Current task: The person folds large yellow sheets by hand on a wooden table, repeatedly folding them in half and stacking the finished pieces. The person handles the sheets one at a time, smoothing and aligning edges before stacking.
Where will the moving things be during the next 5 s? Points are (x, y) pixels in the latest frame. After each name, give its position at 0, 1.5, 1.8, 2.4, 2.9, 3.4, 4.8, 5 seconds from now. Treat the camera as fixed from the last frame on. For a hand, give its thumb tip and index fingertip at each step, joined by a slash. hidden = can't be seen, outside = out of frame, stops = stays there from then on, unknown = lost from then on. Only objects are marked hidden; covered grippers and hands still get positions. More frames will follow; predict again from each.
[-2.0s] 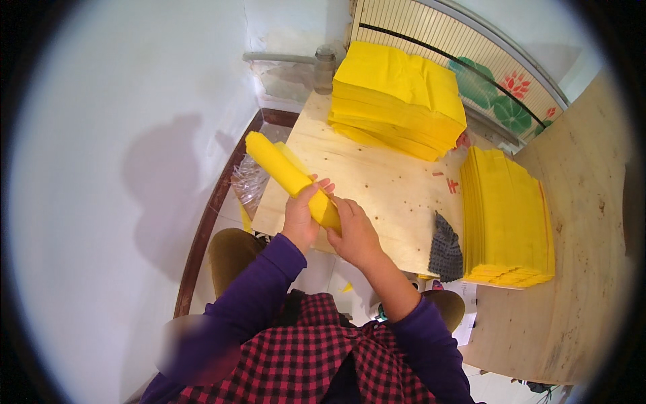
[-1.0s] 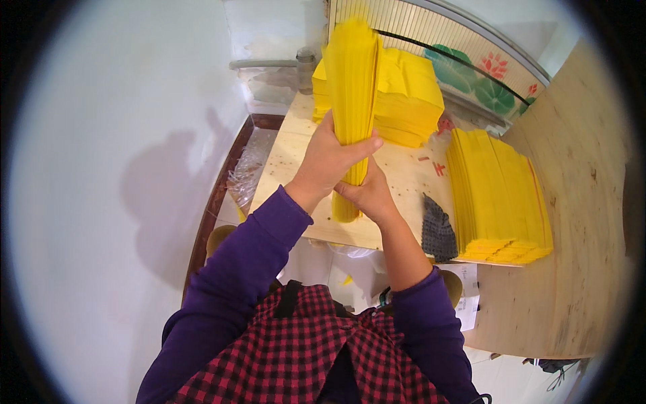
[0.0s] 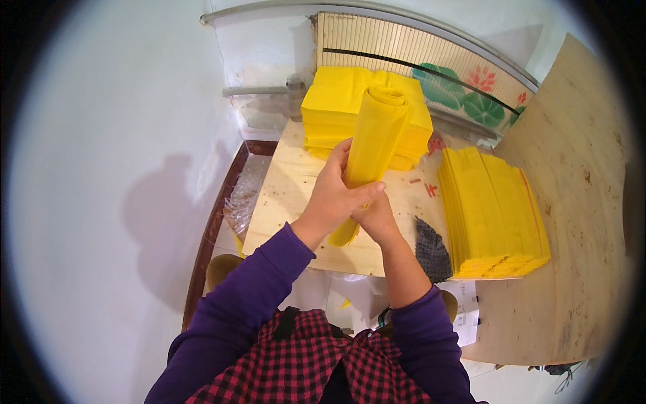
bundle of large yellow sheets: (367, 162) (363, 177) (368, 175) (368, 173) (363, 174) (367, 173) stops
left hand: (379, 186)/(361, 147) (381, 189)/(367, 146) (386, 187)/(371, 142) (375, 197)/(378, 170) (379, 186)/(368, 158) (380, 195)/(374, 157) (379, 195)/(378, 171) (381, 193)/(378, 169)
right hand: (339, 206)/(350, 174) (343, 215)/(349, 178) (341, 209)/(351, 176) (343, 217)/(345, 193) (336, 219)/(358, 184) (344, 221)/(355, 186) (350, 214)/(354, 192) (347, 220)/(351, 194)

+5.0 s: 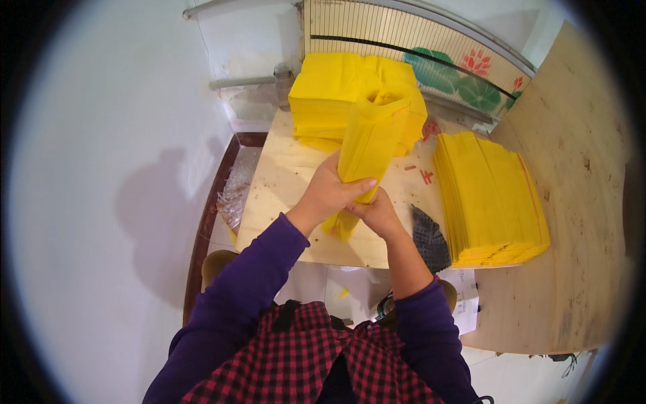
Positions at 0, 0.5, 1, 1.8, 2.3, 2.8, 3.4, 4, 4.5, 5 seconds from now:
bundle of large yellow sheets: (363, 162) (363, 168) (360, 171) (358, 169) (301, 192) (305, 224) (304, 226) (310, 219) (310, 217) (311, 209)
left hand: (373, 184)/(370, 157) (374, 180)/(369, 150) (375, 190)/(368, 149) (365, 178)/(362, 151) (278, 165)/(277, 159) (276, 212)/(276, 208) (275, 215)/(277, 214) (287, 180)/(287, 181) (283, 247)/(293, 220) (263, 228)/(271, 209)
right hand: (340, 211)/(344, 184) (344, 207)/(348, 169) (398, 164)/(411, 87) (360, 209)/(388, 157) (366, 223)/(367, 205) (367, 220)/(368, 216) (401, 217)/(396, 215) (393, 233)/(392, 226) (357, 258)/(358, 240) (360, 223)/(360, 210)

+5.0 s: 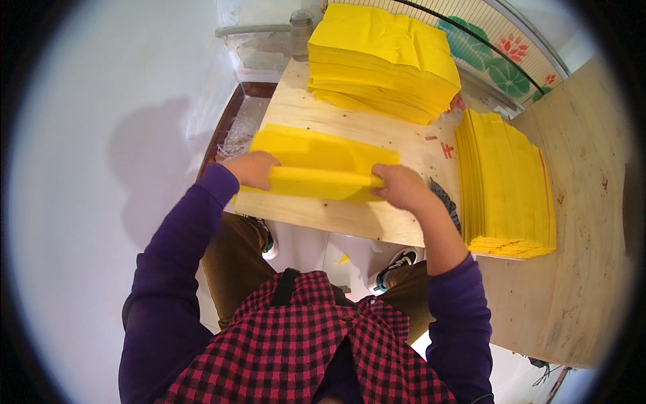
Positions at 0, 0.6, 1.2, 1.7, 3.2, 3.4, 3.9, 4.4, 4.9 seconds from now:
bundle of large yellow sheets: (321, 170) (337, 100) (334, 156) (334, 163) (319, 177) (319, 177) (313, 172) (309, 171) (307, 169)
left hand: (267, 187)/(276, 166) (278, 94)/(283, 90) (289, 184)/(297, 169) (290, 213)/(296, 174) (215, 181)/(229, 172) (236, 177)/(242, 170) (248, 197)/(251, 198) (257, 202)/(255, 200) (253, 199)/(254, 197)
right hand: (375, 192)/(376, 177) (428, 125)/(424, 109) (388, 207)/(384, 189) (376, 224)/(388, 193) (415, 232)/(412, 220) (415, 231)/(413, 221) (337, 207)/(334, 200) (271, 186)/(265, 180) (270, 188)/(262, 188)

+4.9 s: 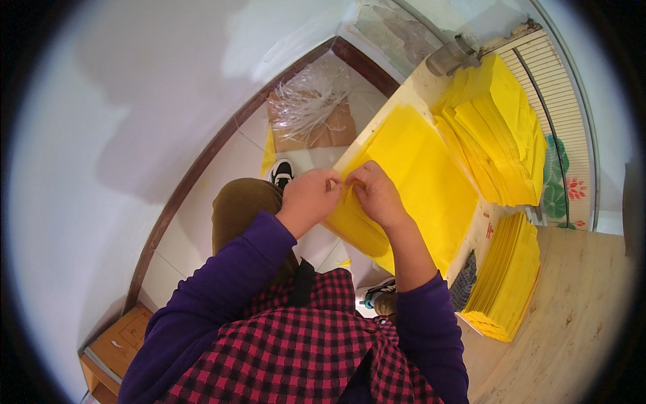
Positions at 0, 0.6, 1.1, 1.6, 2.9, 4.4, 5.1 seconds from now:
bundle of large yellow sheets: (404, 192) (401, 194) (402, 193) (403, 193) (378, 219) stops
thin batch of yellow sheets: hidden hidden hidden hidden (416, 187) (430, 195) (433, 190)
left hand: (337, 189)/(335, 184) (337, 194)/(332, 191) (341, 193)/(335, 183) (343, 195)/(338, 192) (341, 188)/(337, 180) (369, 176)/(359, 163) (374, 170)/(365, 166)
right hand: (357, 187)/(350, 181) (365, 187)/(366, 182) (365, 186)/(367, 183) (366, 186)/(365, 180) (400, 189)/(404, 185) (444, 206)/(446, 204) (445, 205)/(448, 203)

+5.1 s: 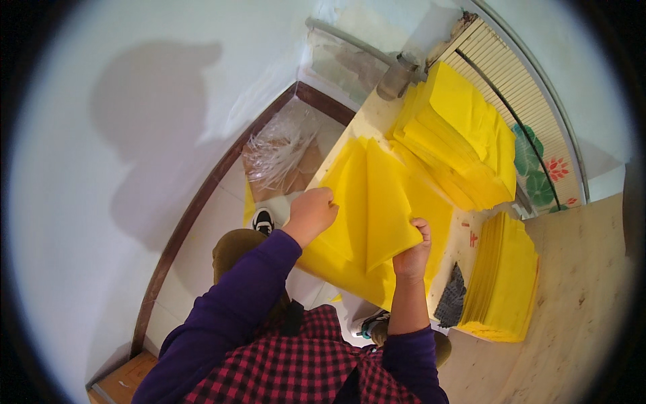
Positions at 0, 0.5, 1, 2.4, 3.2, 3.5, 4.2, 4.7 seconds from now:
thin batch of yellow sheets: (394, 214) (387, 214) (388, 218) (376, 206) (381, 219) (387, 220) (398, 219) (395, 213)
left hand: (335, 207)/(326, 204) (333, 207)/(327, 199) (331, 204)/(330, 191) (335, 201)/(336, 201) (324, 183)/(325, 187) (334, 166)/(337, 167) (342, 153)/(343, 154) (323, 170)/(325, 171)
right hand: (409, 226)/(412, 223) (359, 235)/(357, 218) (349, 230)/(350, 215) (365, 182)/(372, 191) (382, 293)/(374, 297) (397, 286)/(374, 274) (451, 264)/(448, 257) (432, 268)/(431, 266)

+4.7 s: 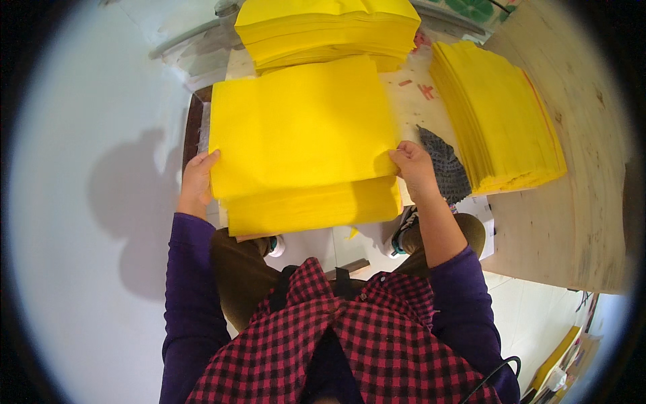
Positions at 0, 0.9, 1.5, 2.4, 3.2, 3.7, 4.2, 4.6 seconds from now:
thin batch of yellow sheets: (303, 129) (304, 142) (302, 140) (303, 141) (301, 142) (303, 144) stops
left hand: (216, 150)/(223, 148) (227, 160)/(232, 155) (226, 159)/(229, 153) (229, 160)/(234, 155) (240, 158)/(237, 150) (237, 152)/(232, 142) stops
right hand: (391, 150)/(390, 149) (384, 165)/(392, 161) (381, 160)/(391, 163) (391, 161)/(396, 162) (401, 167)/(410, 152) (407, 139)/(413, 130) (409, 147)/(409, 139) (398, 171)/(400, 161)

